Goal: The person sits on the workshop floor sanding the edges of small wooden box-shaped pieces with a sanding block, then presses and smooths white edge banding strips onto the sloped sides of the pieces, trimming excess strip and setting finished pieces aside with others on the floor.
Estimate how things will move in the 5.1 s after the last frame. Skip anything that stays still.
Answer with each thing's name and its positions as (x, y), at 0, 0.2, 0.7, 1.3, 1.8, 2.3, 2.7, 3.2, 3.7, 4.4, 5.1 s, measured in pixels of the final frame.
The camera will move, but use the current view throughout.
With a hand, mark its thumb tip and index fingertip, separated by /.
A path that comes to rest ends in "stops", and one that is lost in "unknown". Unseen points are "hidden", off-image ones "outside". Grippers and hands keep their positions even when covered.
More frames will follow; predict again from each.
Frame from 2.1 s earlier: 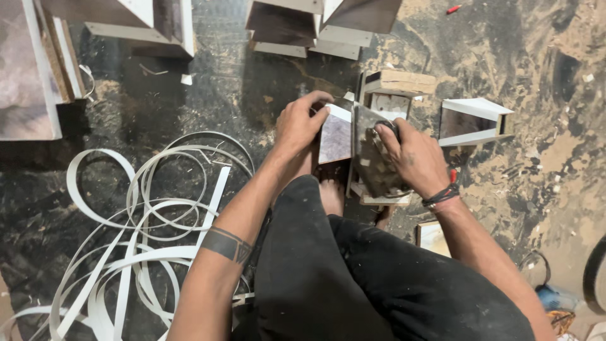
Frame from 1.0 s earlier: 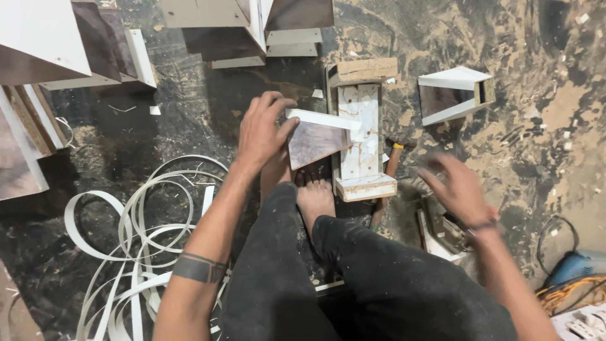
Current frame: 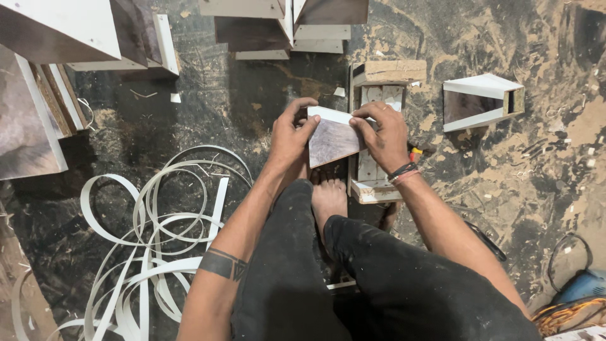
small tapered wooden box with marbled and white faces: (332, 137) (333, 137) (335, 136) (328, 141) (336, 137) (347, 137) (347, 141) (344, 137) (340, 137) (343, 129) (337, 129)
long coiled white edge banding strip: (156, 242) (156, 242) (156, 242) (156, 242) (156, 242) (156, 242) (156, 242) (156, 242) (156, 242) (136, 286) (143, 260)
left hand: (319, 118)/(316, 103) (314, 110)/(314, 102) (313, 107)/(315, 103) (306, 113)/(306, 107) (310, 110)/(312, 104) (342, 131)/(351, 113) (343, 130)/(352, 113) (342, 137)/(341, 100) (334, 137)/(334, 100) (227, 177)/(232, 158) (294, 162)/(295, 156)
right hand: (353, 120)/(356, 117) (336, 96)/(345, 107) (350, 90)/(358, 106) (300, 79)/(314, 88) (358, 63)/(344, 97) (371, 123)/(370, 126) (359, 130)/(372, 130) (366, 113)/(374, 99) (358, 120)/(352, 113) (391, 118)/(390, 114) (343, 163)/(334, 157)

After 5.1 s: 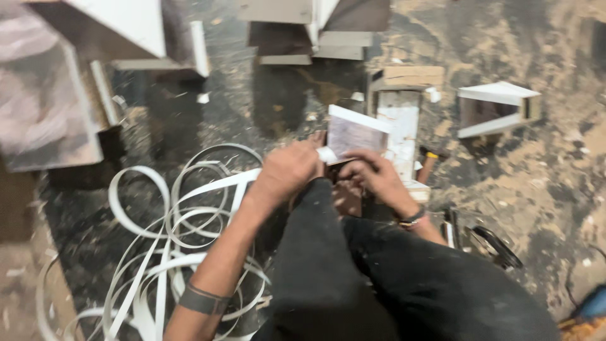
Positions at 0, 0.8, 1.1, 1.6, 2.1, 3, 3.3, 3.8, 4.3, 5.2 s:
metal clothes iron with black handle: (485, 245) (485, 245) (485, 245) (485, 245) (485, 245) (436, 161) (415, 153) (373, 153) (353, 155) (351, 158)
long coiled white edge banding strip: (175, 242) (189, 223) (190, 225) (190, 224) (188, 223) (179, 233) (178, 234) (177, 239) (173, 243) (174, 245)
left hand: (312, 162)/(313, 156) (338, 165)/(348, 150) (344, 160)/(354, 145) (346, 165)/(352, 153) (345, 163)/(351, 152) (350, 161)/(354, 155) (351, 160)/(356, 154) (330, 162)/(326, 161) (325, 164)/(320, 158) (330, 159)/(325, 157)
right hand: (359, 165)/(350, 159) (387, 148)/(388, 148) (386, 147)/(388, 148) (385, 146)/(388, 143) (481, 214)/(491, 209) (428, 164)/(447, 164) (406, 154)/(432, 153) (360, 156)/(387, 150) (342, 145)/(374, 145) (342, 142)/(373, 145)

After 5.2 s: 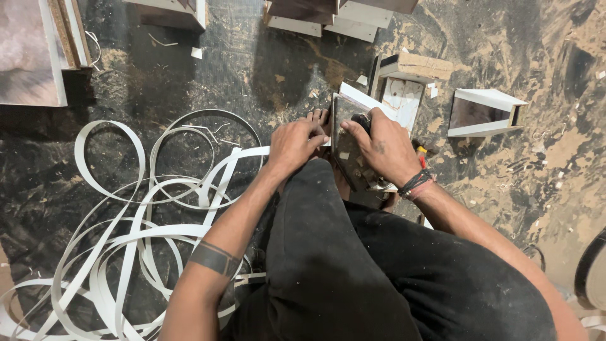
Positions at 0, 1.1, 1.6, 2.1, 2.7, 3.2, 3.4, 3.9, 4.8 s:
metal clothes iron with black handle: (358, 140) (359, 141) (357, 140) (369, 139) (424, 146) (443, 220) (439, 234) (471, 239) (471, 239)
small tapered wooden box with marbled and white faces: (358, 101) (358, 101) (358, 101) (358, 101) (360, 118) (365, 118) (362, 118) (353, 111) (360, 117)
long coiled white edge banding strip: (150, 213) (155, 211) (159, 201) stops
left hand: (324, 140)/(319, 138) (283, 149)/(280, 127) (321, 150)/(320, 142) (323, 148)/(318, 144) (321, 147)/(314, 131) (325, 151)/(325, 139) (323, 150)/(322, 140) (322, 149)/(323, 136) (322, 145)/(314, 127)
right hand: (344, 123)/(373, 132) (339, 125)/(367, 132) (338, 127)/(365, 127) (345, 137)/(370, 124) (405, 156)/(415, 137) (437, 219)/(441, 217) (433, 236)/(441, 234) (338, 124)/(343, 109) (312, 114)/(322, 91)

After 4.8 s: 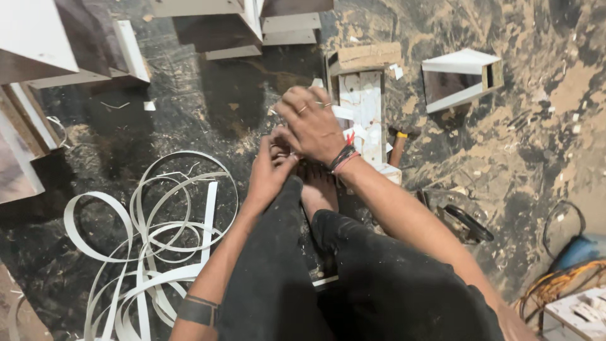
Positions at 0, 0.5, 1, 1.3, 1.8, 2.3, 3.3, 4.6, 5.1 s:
long coiled white edge banding strip: (147, 251) (147, 251) (147, 251) (147, 251) (147, 251) (147, 251) (147, 251) (147, 251) (134, 279)
left hand: (297, 156)/(286, 140) (297, 155)/(295, 145) (298, 151)/(294, 141) (299, 150)/(294, 140) (300, 149)/(295, 140) (300, 150)/(294, 141) (296, 152)/(293, 144) (292, 135)/(295, 125) (212, 184)/(208, 167)
right hand: (276, 131)/(279, 106) (339, 79)/(328, 89) (350, 126)/(352, 118) (350, 123)/(350, 122) (343, 131)/(359, 127) (374, 113)/(365, 112) (347, 117)/(357, 91) (355, 134)/(363, 135) (356, 133)/(359, 123)

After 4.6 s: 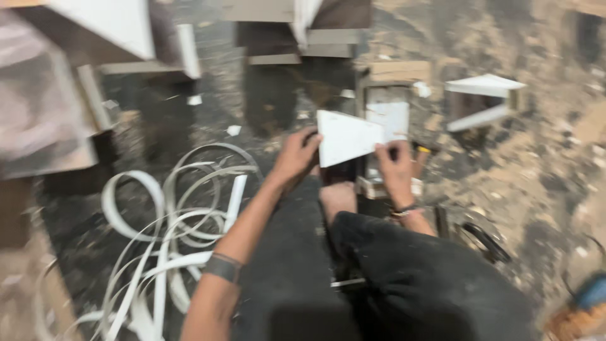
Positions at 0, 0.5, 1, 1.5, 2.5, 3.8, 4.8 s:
long coiled white edge banding strip: (170, 242) (160, 255) (176, 236) (206, 221) (194, 222) (162, 196) (166, 190)
left hand: (318, 140)/(321, 132) (237, 180)/(236, 164) (291, 167)/(293, 162) (285, 122)/(287, 115) (268, 126)/(277, 106) (343, 120)/(353, 110) (341, 125)/(343, 118)
right hand: (377, 147)/(385, 148) (379, 145)/(382, 136) (344, 165)/(332, 159) (391, 132)/(392, 129) (397, 130)/(399, 128) (385, 129)/(389, 127) (478, 236)/(479, 238)

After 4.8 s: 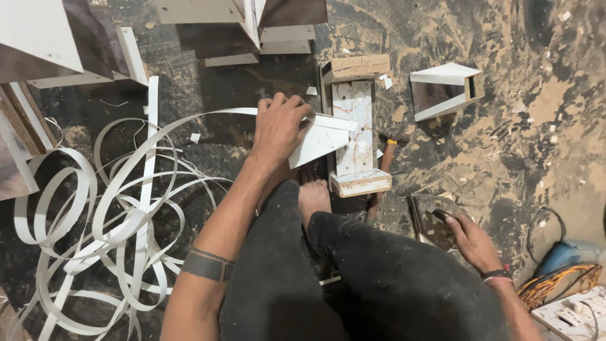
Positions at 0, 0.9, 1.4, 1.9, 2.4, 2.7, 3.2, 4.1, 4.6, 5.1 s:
metal clothes iron with black handle: (441, 224) (366, 140) (329, 130) (316, 130) (317, 130) (314, 138) (301, 139) (300, 139) (317, 140) (391, 153)
long coiled white edge banding strip: (114, 218) (113, 230) (101, 235) (108, 243) (107, 248) (108, 245) (106, 246) (111, 246) stops
left hand: (308, 124)/(310, 116) (314, 124)/(315, 116) (288, 116)/(288, 107) (286, 111)/(285, 106) (299, 109)/(295, 104) (297, 110)/(294, 104) (293, 109)/(290, 104) (269, 128)/(264, 116) (293, 110)/(293, 101) (289, 116)/(289, 103)
right hand: (450, 219)/(451, 221) (366, 132)/(388, 129) (326, 127)/(349, 122) (317, 121)/(339, 116) (328, 119)/(351, 113) (324, 114)/(347, 114) (310, 105)/(334, 109) (308, 104)/(333, 109) (321, 114)/(343, 109) (405, 140)/(414, 132)

